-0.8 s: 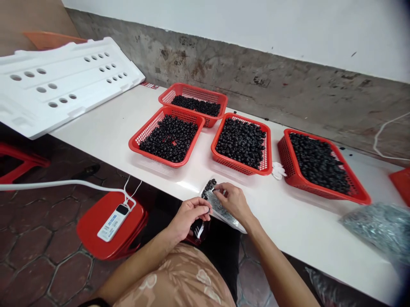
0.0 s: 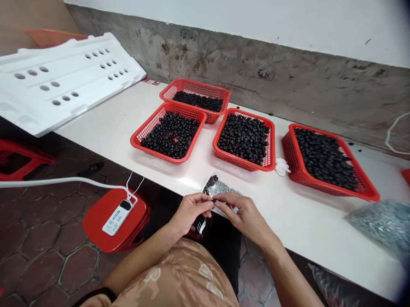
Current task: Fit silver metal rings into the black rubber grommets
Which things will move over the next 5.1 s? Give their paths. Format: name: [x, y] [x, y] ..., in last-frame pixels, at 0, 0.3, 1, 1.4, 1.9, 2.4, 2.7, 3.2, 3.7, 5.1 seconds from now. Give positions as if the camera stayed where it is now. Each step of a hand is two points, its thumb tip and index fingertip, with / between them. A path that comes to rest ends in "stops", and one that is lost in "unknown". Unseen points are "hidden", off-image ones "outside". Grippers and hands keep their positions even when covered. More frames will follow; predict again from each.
left hand: [217, 203]/[215, 203] [216, 204]/[215, 201] [214, 208]/[214, 194] [211, 206]/[214, 193] [210, 204]/[214, 192] [208, 202]/[212, 190] [208, 203]/[212, 191] [207, 204]/[213, 193] [206, 204]/[207, 193] [214, 203]/[215, 208]
right hand: [218, 202]/[210, 201] [220, 202]/[213, 202] [218, 204]/[215, 208] [218, 205]/[216, 209] [217, 203]/[216, 207] [218, 202]/[216, 206] [218, 203]/[215, 206] [217, 204]/[214, 208] [213, 204]/[210, 208] [208, 206]/[207, 197]

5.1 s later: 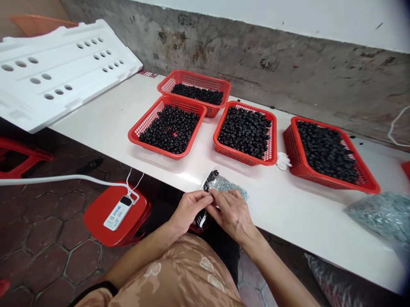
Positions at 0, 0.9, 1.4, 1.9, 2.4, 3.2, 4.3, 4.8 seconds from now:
black rubber grommet: [212, 201] [214, 205] [215, 207] [215, 206] [217, 206] [214, 206] [223, 210] hidden
left hand: [214, 198]/[216, 203] [215, 199]/[219, 211] [217, 204]/[221, 210] [219, 203]/[221, 212] [218, 206]/[223, 214] [217, 205]/[215, 215] [220, 202]/[222, 221] [215, 203]/[219, 205]
right hand: [208, 201]/[207, 192] [213, 206]/[210, 197] [213, 211]/[210, 197] [212, 210]/[209, 196] [222, 205]/[214, 204] [212, 207]/[209, 200] [219, 211]/[219, 211] [282, 152]/[292, 140]

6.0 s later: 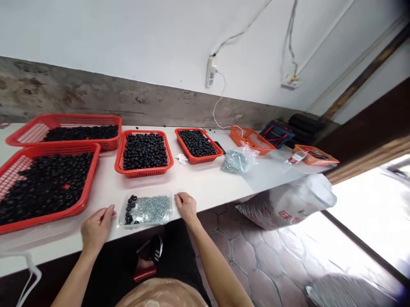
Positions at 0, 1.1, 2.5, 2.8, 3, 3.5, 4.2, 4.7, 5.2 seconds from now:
black rubber grommet: hidden hidden hidden [137, 203] [126, 210] [116, 216] [121, 216] [125, 216] [123, 229]
small silver metal ring: hidden hidden hidden hidden hidden hidden [136, 210] [125, 216] [123, 225]
left hand: [114, 208]/[115, 214] [118, 210]/[118, 220] [113, 208]/[118, 217] [110, 210]/[114, 210] [125, 214]/[128, 204] [122, 215]/[116, 218] [128, 217]/[128, 217] [127, 214]/[123, 221] [122, 218]/[118, 226]
right hand: [176, 195]/[177, 197] [177, 197]/[179, 200] [134, 211]/[133, 211] [136, 203]/[137, 206] [124, 207]/[128, 215] [149, 214]/[149, 221] [135, 210]/[138, 213] [130, 216]/[126, 220] [130, 233]/[117, 219]

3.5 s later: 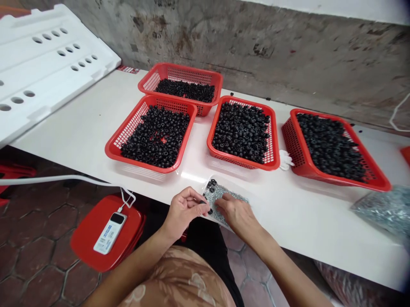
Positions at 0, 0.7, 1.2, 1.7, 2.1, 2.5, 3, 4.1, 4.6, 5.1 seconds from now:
black rubber grommet: [203, 203] [209, 208] [214, 212] [208, 222] [201, 207] [203, 209] [203, 207] [207, 211] stops
small silver metal ring: hidden [224, 210] [216, 214] [208, 217] [204, 209] [204, 206] [204, 205] [209, 212] stops
left hand: [211, 207]/[202, 203] [218, 215]/[213, 209] [219, 215]/[207, 211] [210, 211]/[201, 212] [201, 205]/[202, 202] [205, 206]/[205, 204] [205, 204]/[204, 203] [209, 214]/[208, 214] [208, 214]/[209, 209] [209, 211]/[206, 197]
right hand: [222, 206]/[220, 210] [226, 211]/[224, 212] [222, 218]/[216, 219] [212, 229]/[206, 210] [220, 203]/[215, 206] [218, 194]/[213, 196] [211, 196]/[210, 201] [214, 216]/[205, 206] [216, 211]/[209, 210] [214, 211]/[206, 208]

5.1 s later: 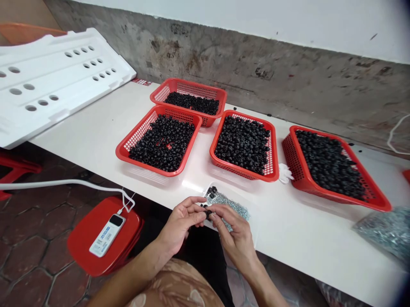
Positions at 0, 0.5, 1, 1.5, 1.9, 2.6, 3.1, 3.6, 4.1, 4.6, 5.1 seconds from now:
black rubber grommet: [209, 215] [208, 215] [203, 214] [204, 215] [202, 215] [204, 224] hidden hidden hidden hidden hidden
left hand: [209, 215]/[207, 202] [207, 213]/[208, 208] [204, 215]/[203, 218] [203, 215]/[205, 219] [205, 214]/[207, 220] [198, 209]/[204, 218] [195, 206]/[199, 211] [190, 185]/[188, 191] [186, 182]/[188, 183] [191, 182]/[190, 185] [184, 179]/[187, 182]
right hand: [214, 215]/[206, 211] [209, 217]/[208, 207] [200, 218]/[199, 206] [201, 218]/[200, 207] [200, 220]/[197, 206] [201, 229]/[199, 212] [255, 179]/[256, 168] [272, 224]/[270, 219] [271, 222]/[268, 215] stops

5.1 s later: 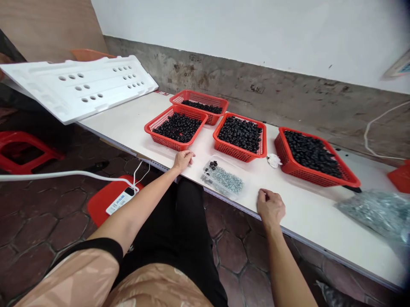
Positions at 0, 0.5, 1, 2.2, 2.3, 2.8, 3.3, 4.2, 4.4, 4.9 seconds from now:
left hand: [192, 154]/[195, 157] [194, 163]/[197, 164] [193, 166]/[196, 164] [195, 168]/[195, 164] [195, 169]/[194, 165] [193, 167]/[195, 162] [192, 164]/[194, 160] [223, 167]/[220, 170] [219, 169]/[219, 170] [217, 171]/[215, 174]
right hand: [262, 191]/[261, 190] [263, 191]/[261, 190] [262, 193]/[262, 192] [261, 193]/[263, 195] [261, 193]/[264, 196] [262, 190]/[264, 194] [259, 188]/[261, 191] [258, 192]/[258, 191] [259, 192]/[259, 191] [237, 173]/[235, 172]

